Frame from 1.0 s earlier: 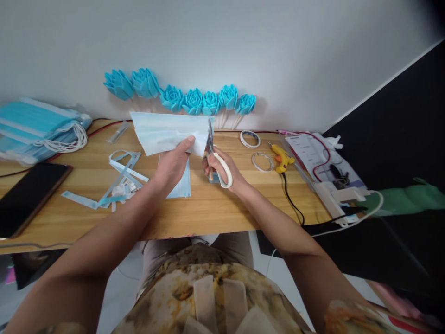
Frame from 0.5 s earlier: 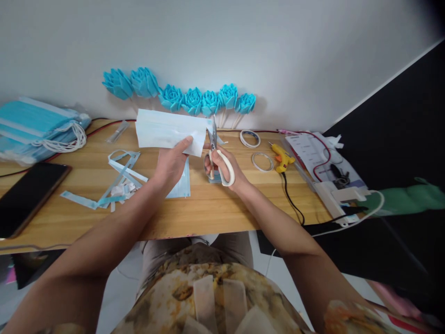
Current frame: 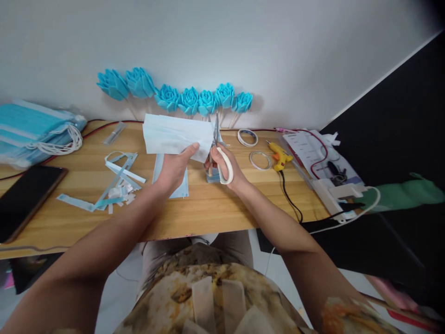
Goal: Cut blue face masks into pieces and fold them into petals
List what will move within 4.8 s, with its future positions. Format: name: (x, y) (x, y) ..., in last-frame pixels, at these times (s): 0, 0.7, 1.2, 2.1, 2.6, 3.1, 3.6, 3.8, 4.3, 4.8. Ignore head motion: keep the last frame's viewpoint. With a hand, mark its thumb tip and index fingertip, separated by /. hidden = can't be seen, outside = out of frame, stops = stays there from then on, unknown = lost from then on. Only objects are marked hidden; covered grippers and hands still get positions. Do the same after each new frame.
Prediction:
white-handled scissors: (218, 155) (220, 153) (217, 155) (209, 161) (205, 163) (205, 165) (205, 165) (206, 165) (205, 168) (207, 165)
pleated blue face mask sheet: (178, 136) (184, 140) (176, 134) (158, 115) (149, 106) (138, 102) (137, 105) (139, 104) (139, 101) (139, 100)
left hand: (200, 142)/(195, 138) (204, 146)/(197, 135) (194, 134)/(186, 120) (184, 130)/(180, 121) (172, 120)/(171, 126) (173, 123)/(164, 119) (173, 121)/(167, 121) (175, 121)/(169, 122) (174, 122)/(166, 119) (176, 121)/(170, 122)
right hand: (210, 146)/(207, 155) (213, 143)/(213, 156) (206, 148)/(209, 159) (197, 158)/(192, 155) (194, 163)/(189, 159) (193, 167)/(188, 163) (193, 166)/(187, 165) (194, 165)/(188, 165) (194, 171)/(186, 170) (194, 164)/(189, 164)

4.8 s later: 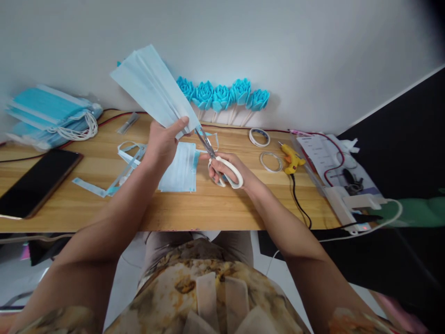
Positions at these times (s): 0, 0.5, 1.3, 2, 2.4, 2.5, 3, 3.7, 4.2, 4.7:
pleated blue face mask sheet: (156, 90) (179, 101) (183, 104) (182, 104) (182, 105) (181, 105) (182, 107) (192, 112) stops
left hand: (192, 114)/(184, 115) (205, 130)/(198, 127) (207, 133)/(200, 130) (206, 134)/(199, 129) (206, 133)/(199, 129) (206, 133)/(199, 130) (204, 129)/(197, 124) (210, 137)/(202, 130) stops
right hand: (205, 160)/(199, 160) (209, 157)/(200, 155) (210, 158)/(202, 154) (208, 158)/(209, 164) (206, 159)/(206, 161) (204, 160)/(205, 159) (205, 161)/(203, 160) (208, 156)/(213, 164) stops

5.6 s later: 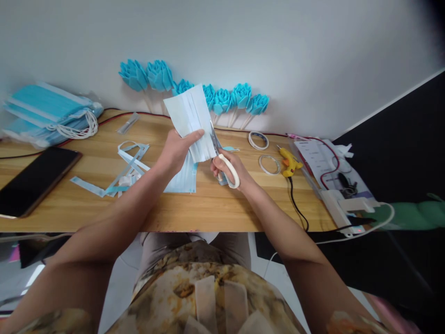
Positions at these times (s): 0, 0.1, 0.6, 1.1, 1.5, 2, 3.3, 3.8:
pleated blue face mask sheet: (193, 122) (194, 124) (197, 128) (197, 128) (196, 127) (196, 128) (202, 137) (202, 136)
left hand: (205, 130)/(200, 127) (206, 132)/(202, 129) (210, 136)/(206, 133) (210, 135)/(205, 133) (209, 134)/(205, 133) (206, 128)/(203, 130) (213, 136)/(208, 136) (214, 137)/(209, 137)

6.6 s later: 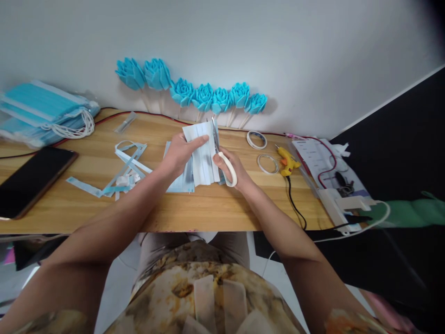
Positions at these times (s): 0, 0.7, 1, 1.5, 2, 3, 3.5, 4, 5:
white-handled scissors: (220, 155) (222, 155) (221, 155) (221, 154) (221, 154) (222, 154) (226, 151) (240, 147) (232, 162)
pleated blue face mask sheet: (202, 152) (204, 154) (204, 153) (203, 154) (203, 155) (203, 158) (198, 153) (202, 147) (179, 148)
left hand: (211, 136)/(205, 139) (212, 137)/(206, 140) (212, 137)/(206, 140) (212, 137)/(207, 140) (211, 138)/(206, 141) (214, 141)/(208, 143) (208, 136)/(202, 138) (202, 137)/(195, 114) (221, 172)/(220, 167)
right hand: (211, 156)/(213, 161) (211, 155)/(214, 162) (209, 157)/(214, 162) (209, 157)/(214, 163) (212, 154)/(213, 159) (211, 154)/(218, 163) (219, 146)/(212, 151) (246, 134)/(221, 141) (245, 156)/(213, 171)

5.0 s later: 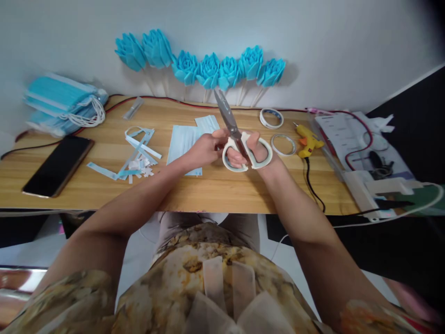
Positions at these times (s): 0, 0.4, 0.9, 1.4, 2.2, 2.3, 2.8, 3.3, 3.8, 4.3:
white-handled scissors: (239, 140) (238, 152) (276, 116) (272, 117) (268, 118) (266, 119) (263, 118) (272, 109) (273, 148) (280, 151)
pleated blue face mask sheet: (208, 125) (208, 125) (208, 125) (208, 125) (208, 125) (208, 125) (208, 125) (208, 125) (185, 114) (234, 95)
thin blue mask edge strips: hidden (217, 147) (237, 138) (238, 120) (55, 13) (40, 28) (100, 150) (107, 149) stops
left hand: (229, 154)/(228, 149) (229, 136)/(229, 124) (225, 142)/(230, 138) (229, 119)/(227, 123) outside (22, 3)/outside (141, 153)/(145, 144) (191, 150)/(192, 146) (185, 124)/(183, 127) (219, 100)/(211, 111)
right hand: (253, 131)/(220, 151) (251, 147)/(216, 155) (283, 92)/(246, 103) (285, 90)/(249, 98) (276, 94)/(243, 104) (274, 95)/(241, 105) (272, 100)/(239, 107) (272, 93)/(255, 99) (273, 153)/(272, 147) (253, 92)/(228, 106)

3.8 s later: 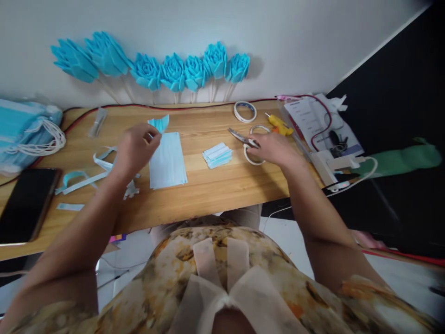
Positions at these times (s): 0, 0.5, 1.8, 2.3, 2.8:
pleated blue face mask sheet: (159, 125) (204, 105) (199, 136) (201, 145) (193, 135)
left hand: (160, 136)/(160, 139) (189, 116)/(184, 124) (189, 128)/(186, 129) (188, 127)/(180, 148) (172, 121)/(182, 133)
right hand: (251, 149)/(250, 142) (222, 103)/(201, 114) (212, 122)/(224, 138) (215, 118)/(226, 136) (212, 121)/(217, 139)

